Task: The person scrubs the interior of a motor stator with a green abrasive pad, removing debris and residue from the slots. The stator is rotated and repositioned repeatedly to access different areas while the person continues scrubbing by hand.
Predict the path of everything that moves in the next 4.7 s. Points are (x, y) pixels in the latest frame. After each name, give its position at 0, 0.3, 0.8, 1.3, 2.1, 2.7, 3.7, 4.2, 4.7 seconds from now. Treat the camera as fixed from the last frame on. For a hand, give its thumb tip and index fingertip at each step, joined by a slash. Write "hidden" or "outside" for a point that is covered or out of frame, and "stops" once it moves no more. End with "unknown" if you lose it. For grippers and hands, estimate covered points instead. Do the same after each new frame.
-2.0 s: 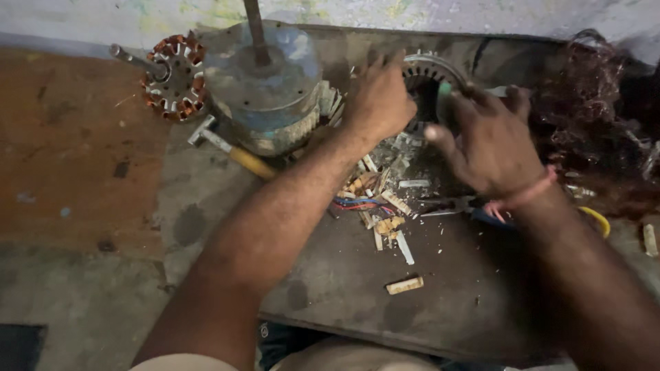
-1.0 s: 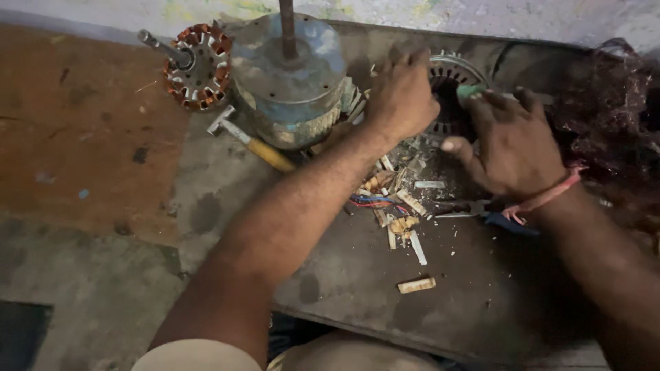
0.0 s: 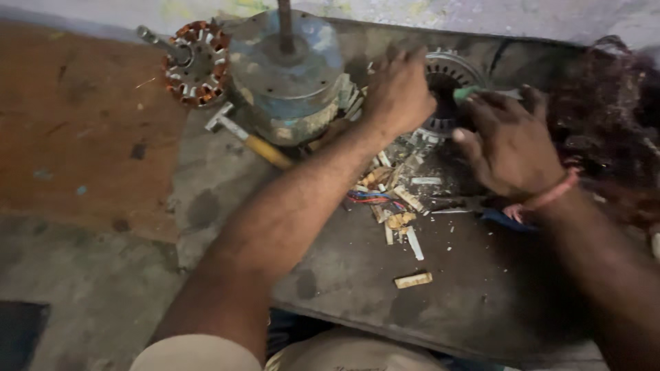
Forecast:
green abrasive pad: (467, 95) (455, 75) (451, 76) (454, 87) (466, 67) (455, 72) (449, 79) (463, 96) (510, 46)
left hand: (420, 97)/(417, 47) (418, 91)/(416, 49) (421, 92)/(416, 51) (420, 95)/(414, 47) (421, 91)/(416, 42) (421, 92)/(417, 46) (418, 92)/(415, 45) (418, 94)/(414, 46) (448, 53)/(438, 19)
right hand: (458, 128)/(462, 95) (449, 109)/(452, 79) (446, 113)/(452, 78) (450, 123)/(455, 88) (445, 97)/(449, 70) (449, 108)/(454, 78) (444, 114)/(447, 86) (438, 121)/(452, 99) (522, 58)/(528, 60)

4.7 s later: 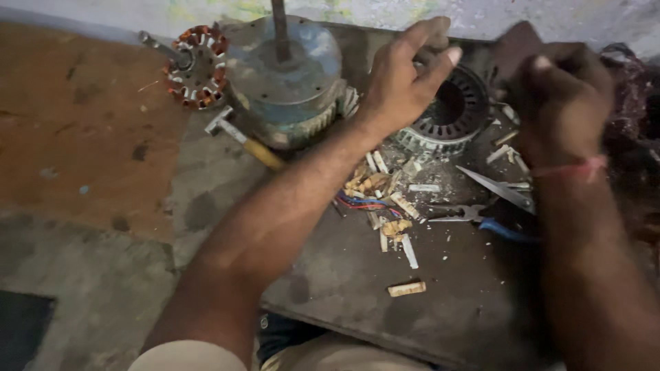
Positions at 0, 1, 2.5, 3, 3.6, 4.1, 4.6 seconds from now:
green abrasive pad: (516, 52) hidden (438, 67) (442, 68) (447, 69) (424, 70) (426, 71)
slotted silver motor stator: (440, 107) (455, 107) (444, 108) (441, 107) (449, 107) stops
left hand: (452, 58)/(443, 23) (424, 99)/(431, 80) (481, 112)/(469, 82) (492, 121)/(468, 94) (481, 115)/(461, 74) (472, 111)/(452, 79) (479, 122)/(467, 70)
right hand: (529, 64)/(535, 65) (487, 94)/(493, 75) (492, 89)/(491, 72) (497, 92)/(492, 74) (503, 87)/(497, 76) (506, 86)/(501, 82) (503, 88)/(498, 77)

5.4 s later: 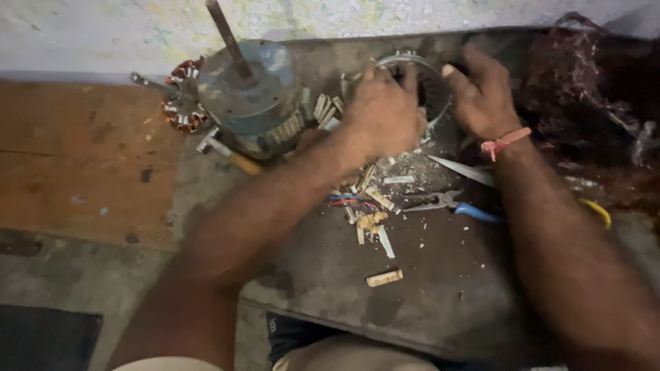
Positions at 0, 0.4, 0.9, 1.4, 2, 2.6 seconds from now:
green abrasive pad: hidden hidden (366, 105) (352, 55) (423, 64) hidden
left hand: (414, 115)/(398, 71) (410, 101)/(395, 68) (348, 120)/(369, 96) (349, 73)/(349, 55) (413, 81)/(405, 34) (402, 90)/(376, 70)
right hand: (448, 72)/(447, 62) (451, 71)/(448, 59) (448, 74)/(445, 57) (444, 75)/(445, 59) (421, 84)/(422, 66) (472, 69)/(472, 58)

